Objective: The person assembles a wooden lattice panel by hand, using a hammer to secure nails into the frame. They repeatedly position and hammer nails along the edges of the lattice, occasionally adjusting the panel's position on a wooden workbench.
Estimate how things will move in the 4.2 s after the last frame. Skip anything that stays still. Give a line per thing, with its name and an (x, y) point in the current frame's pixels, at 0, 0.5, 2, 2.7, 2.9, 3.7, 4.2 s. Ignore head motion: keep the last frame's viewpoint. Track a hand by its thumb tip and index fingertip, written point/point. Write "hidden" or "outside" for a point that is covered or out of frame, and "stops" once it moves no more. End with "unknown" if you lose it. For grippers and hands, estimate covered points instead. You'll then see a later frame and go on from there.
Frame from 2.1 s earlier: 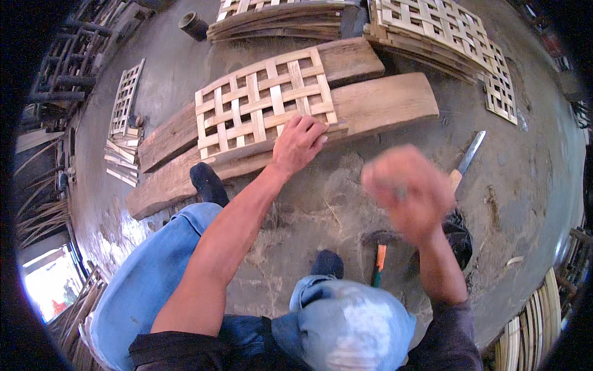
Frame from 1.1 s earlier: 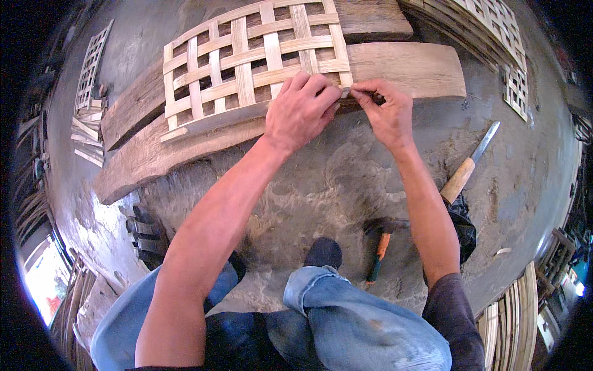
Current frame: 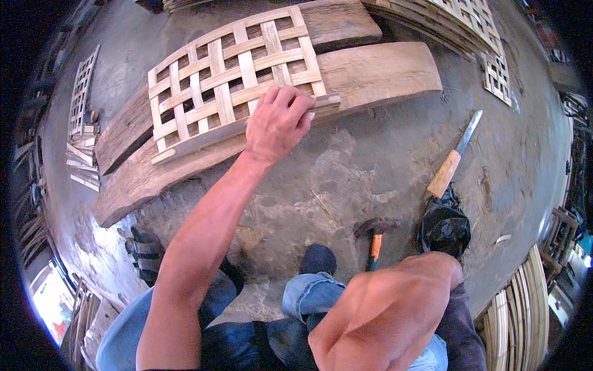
claw hammer with orange and green handle: (376, 246) (376, 246) (376, 246) (376, 246) (376, 246) (379, 240) (366, 122)
left hand: (308, 116)/(311, 103) (309, 115)/(311, 100) (312, 116)/(312, 100) (315, 107)/(316, 89) (319, 103)/(318, 82) (319, 99)/(314, 80) (319, 98)/(313, 79)
right hand: outside (342, 112)/(335, 90) (331, 100)/(330, 95) (337, 101)/(330, 92) (339, 102)/(332, 90) (373, 240)/(383, 234) (359, 116)/(359, 114)

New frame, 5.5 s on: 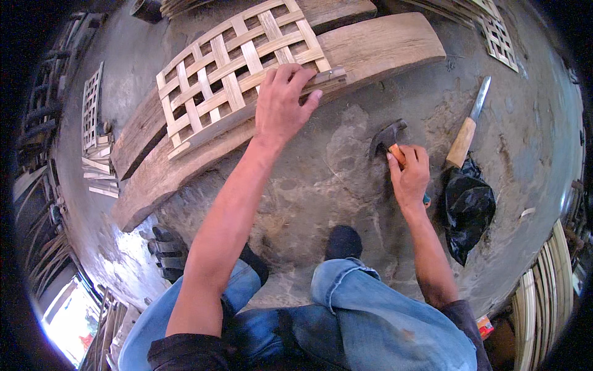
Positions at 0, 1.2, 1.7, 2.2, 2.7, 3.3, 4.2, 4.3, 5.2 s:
claw hammer with orange and green handle: (398, 155) (392, 147) (392, 147) (403, 144) (395, 140) (395, 140) (395, 140) (395, 140) (385, 113)
right hand: (394, 155)/(402, 145) (345, 87)/(342, 68) (387, 123)/(401, 106) (394, 150)/(404, 138) (374, 117)/(383, 92) (349, 86)/(351, 71) (345, 85)/(352, 76) (345, 84)/(352, 74) (384, 123)/(388, 124)

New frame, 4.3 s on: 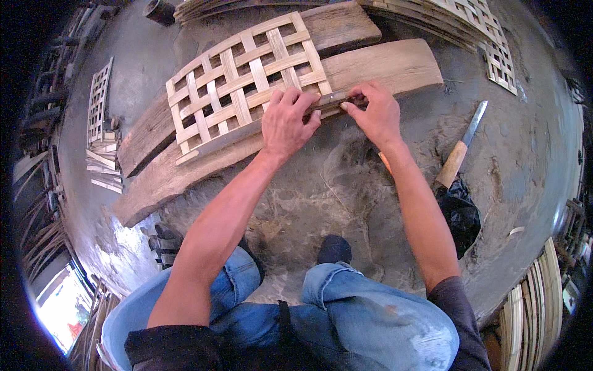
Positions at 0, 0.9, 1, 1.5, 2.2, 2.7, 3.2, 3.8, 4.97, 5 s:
claw hammer with orange and green handle: (385, 161) (379, 138) (371, 130) (377, 119) (363, 117) (354, 123) (350, 116) (387, 176) (385, 182) (385, 182)
left hand: (315, 113)/(314, 99) (315, 115)/(315, 101) (316, 116)/(315, 102) (318, 115)/(317, 103) (316, 114)/(315, 100) (320, 112)/(318, 99) (318, 110)/(315, 98) (233, 98)/(236, 78) (186, 132)/(187, 130) (186, 132)/(188, 130)
right hand: (344, 106)/(352, 96) (377, 147)/(381, 146) (370, 134)/(375, 135) (369, 123)/(372, 119) (361, 125)/(370, 126) (352, 125)/(363, 128) (358, 113)/(365, 116) (385, 176)/(394, 168) (323, 60)/(329, 59) (324, 60)/(330, 60)

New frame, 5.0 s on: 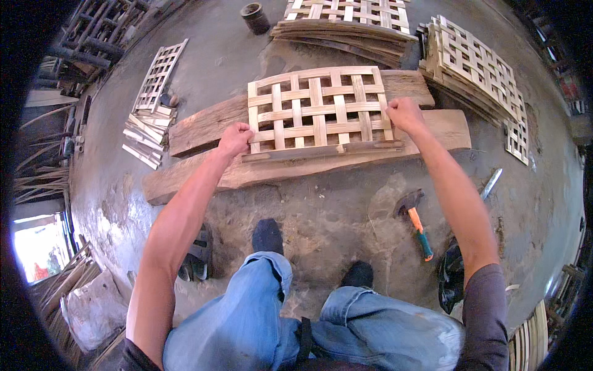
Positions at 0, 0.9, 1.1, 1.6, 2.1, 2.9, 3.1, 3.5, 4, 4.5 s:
woven bamboo lattice panel: (318, 111) (318, 92) (324, 155) (333, 169) stops
claw hammer with orange and green handle: (415, 220) (415, 220) (415, 220) (415, 220) (417, 216) (402, 147) (377, 116) (359, 116) (363, 112) (397, 133)
left hand: (251, 133)/(252, 131) (217, 110)/(219, 102) (229, 145)/(230, 139) (213, 132)/(213, 128) (325, 115)/(322, 110) (337, 129)/(333, 123) (337, 128)/(333, 124) (340, 130)/(336, 123) stops
right hand: (387, 110)/(390, 112) (424, 87)/(413, 95) (414, 143)/(414, 134) (403, 169)/(406, 167) (413, 227)/(422, 215) (400, 162)/(403, 162) (373, 132)/(381, 121) (361, 131)/(366, 119) (367, 124)/(373, 114) (393, 145)/(405, 141)

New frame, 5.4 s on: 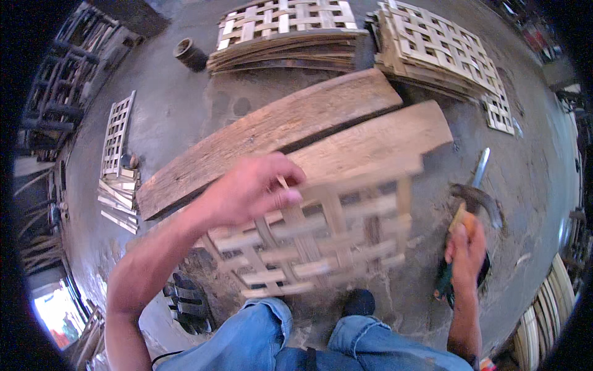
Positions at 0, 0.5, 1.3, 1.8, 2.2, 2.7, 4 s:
woven bamboo lattice panel: (310, 236) (299, 205) (306, 210) (308, 210) (307, 210) (308, 210) (301, 212)
claw hammer with orange and green handle: (466, 227) (396, 196) (389, 154) (379, 151) (376, 146) (370, 143) (365, 149)
left hand: (297, 199)/(298, 184) (284, 160)/(283, 153) (326, 149)/(318, 144) (328, 149)/(321, 143) (326, 148)/(319, 142) (327, 148)/(321, 141) (280, 167)/(274, 161)
right hand: (461, 224)/(458, 222) (393, 193)/(386, 195) (389, 150)/(381, 157) (376, 152)/(380, 154) (373, 146)/(380, 146) (375, 145)/(381, 143) (368, 148)/(374, 148)

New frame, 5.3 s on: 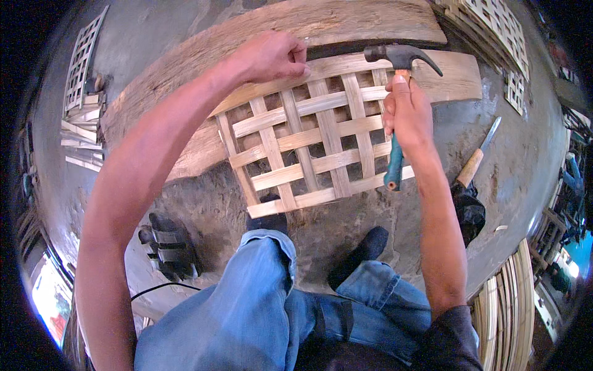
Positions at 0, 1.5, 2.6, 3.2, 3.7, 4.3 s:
woven bamboo lattice panel: (310, 135) (318, 137) (318, 135) (324, 129) stops
claw hammer with orange and green handle: (401, 87) (370, 69) (373, 73) (444, 122) (454, 123) (436, 61)
left hand: (304, 74)/(293, 67) (302, 75)/(288, 69) (263, 81)/(252, 74) (274, 77)/(269, 72) (281, 73)/(276, 66) (274, 74)/(267, 69)
right hand: (395, 76)/(385, 93) (368, 72)/(377, 74) (370, 81)/(379, 79) (431, 110)/(432, 115) (443, 114)/(445, 118) (427, 58)/(429, 63)

